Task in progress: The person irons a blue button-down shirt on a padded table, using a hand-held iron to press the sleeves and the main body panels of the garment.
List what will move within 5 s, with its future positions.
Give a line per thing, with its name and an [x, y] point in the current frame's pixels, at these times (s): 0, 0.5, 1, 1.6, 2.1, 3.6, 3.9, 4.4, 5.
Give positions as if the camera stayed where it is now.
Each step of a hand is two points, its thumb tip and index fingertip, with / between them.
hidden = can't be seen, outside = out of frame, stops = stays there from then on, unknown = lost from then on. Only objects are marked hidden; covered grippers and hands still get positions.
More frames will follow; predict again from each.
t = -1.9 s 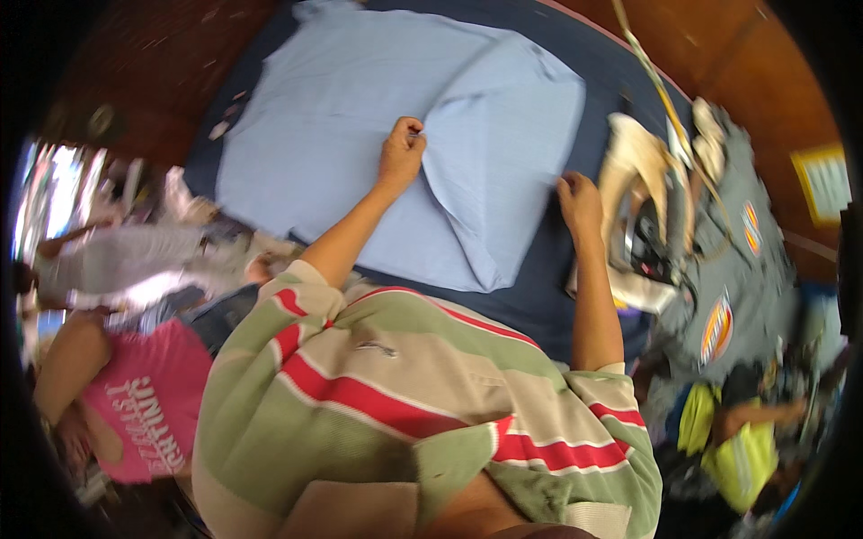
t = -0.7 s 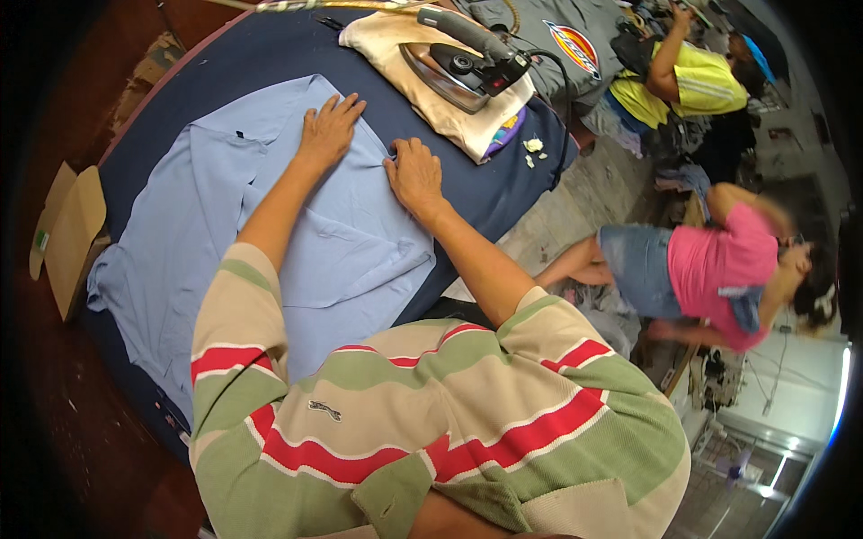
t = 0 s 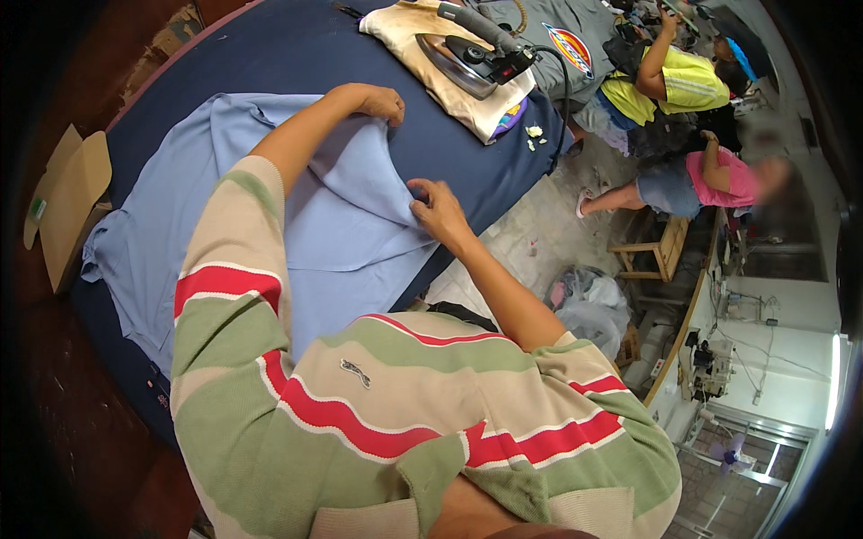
light blue button-down shirt: [209, 195] [199, 192] [290, 217] [305, 222] [295, 227] [230, 257] stops
left hand: [389, 125]/[391, 126] [372, 118]/[377, 112] [365, 114]/[370, 106] [377, 113]/[382, 100] [368, 114]/[376, 100] [279, 182]/[276, 172] stops
right hand: [418, 196]/[416, 176] [392, 172]/[386, 151] [389, 175]/[383, 142] [399, 171]/[392, 146] [393, 172]/[387, 143] [465, 313]/[460, 305] [478, 330]/[476, 318] stops

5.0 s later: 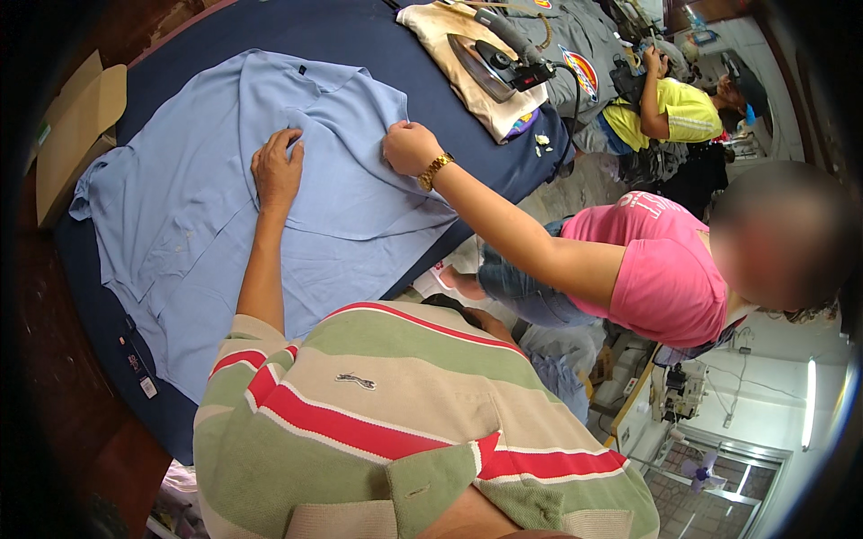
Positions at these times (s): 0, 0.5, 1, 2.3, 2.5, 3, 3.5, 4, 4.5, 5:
light blue button-down shirt: [243, 202] [226, 198] [228, 181] [323, 141] [318, 134] [285, 189] [293, 207] [282, 196] [254, 229] [249, 229]
left hand: [298, 145]/[296, 134] [334, 89]/[329, 74] [339, 90]/[339, 77] [310, 20]/[312, 11] [314, 25]/[302, 5] [444, 199]/[448, 189] [478, 190]/[482, 184] [240, 332]/[212, 328] [200, 385]/[191, 399] [172, 364]/[166, 373]
right hand: [466, 328]/[465, 310] [460, 287]/[451, 268] [423, 280]/[411, 263] [448, 208]/[449, 203] [457, 191]/[455, 182] [322, 38]/[333, 34] [333, 10]/[329, 7] [378, 67]/[380, 60] [396, 77]/[409, 74] [391, 73]/[411, 55]

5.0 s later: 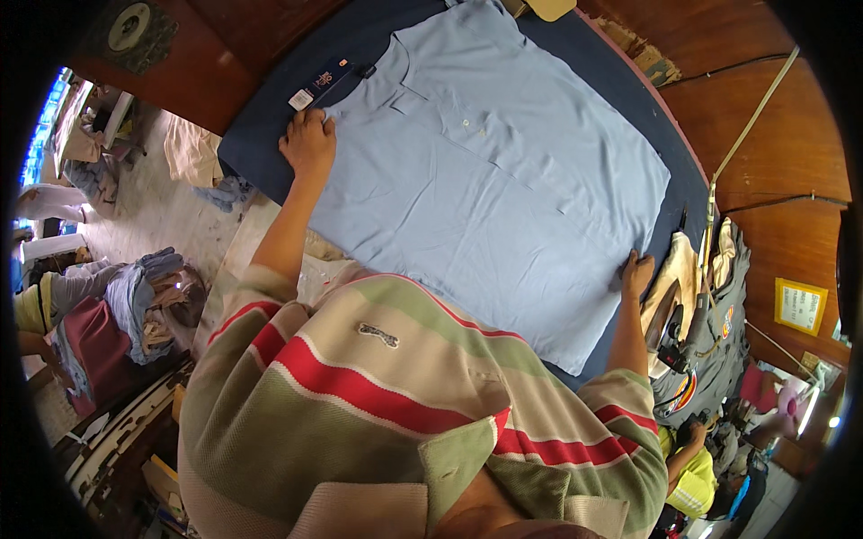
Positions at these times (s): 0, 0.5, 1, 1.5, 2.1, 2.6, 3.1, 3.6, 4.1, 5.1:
light blue button-down shirt: [485, 182] [487, 190] [484, 187] [484, 187] [484, 187] [484, 187] [484, 187] [484, 187] [484, 187] [466, 186]
steam iron: [670, 337] [670, 337] [677, 330] [560, 284] [345, 175] [339, 195] [366, 161] [333, 147] [325, 154] [339, 150]
clothing hang tag: [318, 84] [318, 84] [318, 84] [318, 84] [318, 84] [318, 84] [339, 63] [323, 58] stops
left hand: [327, 123]/[314, 117] [359, 138]/[355, 109] [335, 130]/[318, 114] [316, 131]/[302, 129] [311, 188]/[308, 194] [288, 164]/[280, 161] [319, 78]/[330, 51] [308, 161]/[304, 161] [309, 170]/[305, 171] [320, 158]/[306, 151]
right hand: [631, 249]/[648, 258] [621, 258]/[644, 244] [690, 306]/[698, 308] [554, 254]/[578, 238] [322, 127]/[354, 108] [317, 164]/[349, 138] [362, 108]/[398, 98] [329, 107]/[365, 91] [320, 129]/[350, 108] [338, 124]/[366, 99]

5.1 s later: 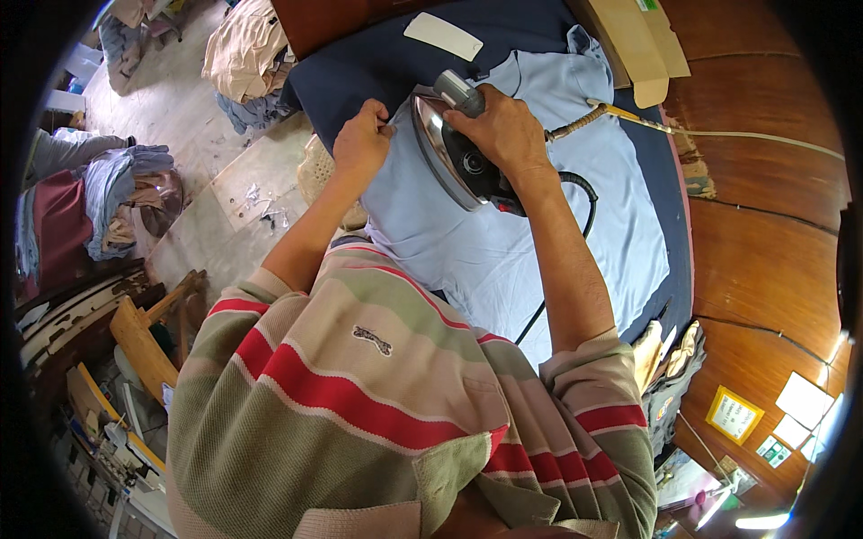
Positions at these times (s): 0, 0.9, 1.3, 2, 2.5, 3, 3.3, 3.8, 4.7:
light blue button-down shirt: [512, 218] [506, 224] [526, 189] [514, 206] [527, 171] [525, 183] [522, 183] [535, 180] [539, 191]
steam iron: [465, 152] [441, 171] [478, 218] [456, 139] [501, 233] [515, 258] [516, 259] [461, 196] [461, 187]
left hand: [392, 130]/[380, 116] [369, 139]/[356, 127] [400, 98]/[387, 81] [361, 94]/[359, 79] [422, 94]/[432, 87] [419, 101]/[422, 92] [440, 106]/[440, 100] [434, 100]/[438, 90] [398, 115]/[379, 97]
right hand: [448, 115]/[477, 102] [419, 136]/[452, 128] [473, 192]/[492, 175] [431, 94]/[461, 88] [498, 209]/[516, 193] [516, 239]/[538, 222] [517, 237]/[538, 221] [459, 167]/[481, 153] [460, 153]/[479, 140]

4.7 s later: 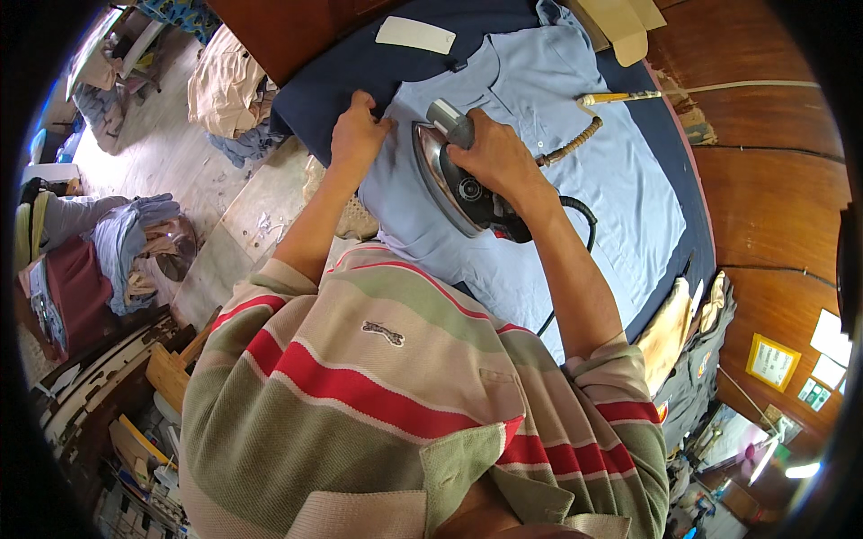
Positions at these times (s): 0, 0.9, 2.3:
light blue button-down shirt: [539, 168] [508, 205] [505, 211]
steam iron: [462, 179] [436, 154] [435, 140]
left hand: [387, 120]/[366, 107] [368, 141]/[352, 125] [368, 153]/[355, 128]
right hand: [455, 146]/[471, 129] [420, 126]/[430, 99] [404, 108]/[428, 86]

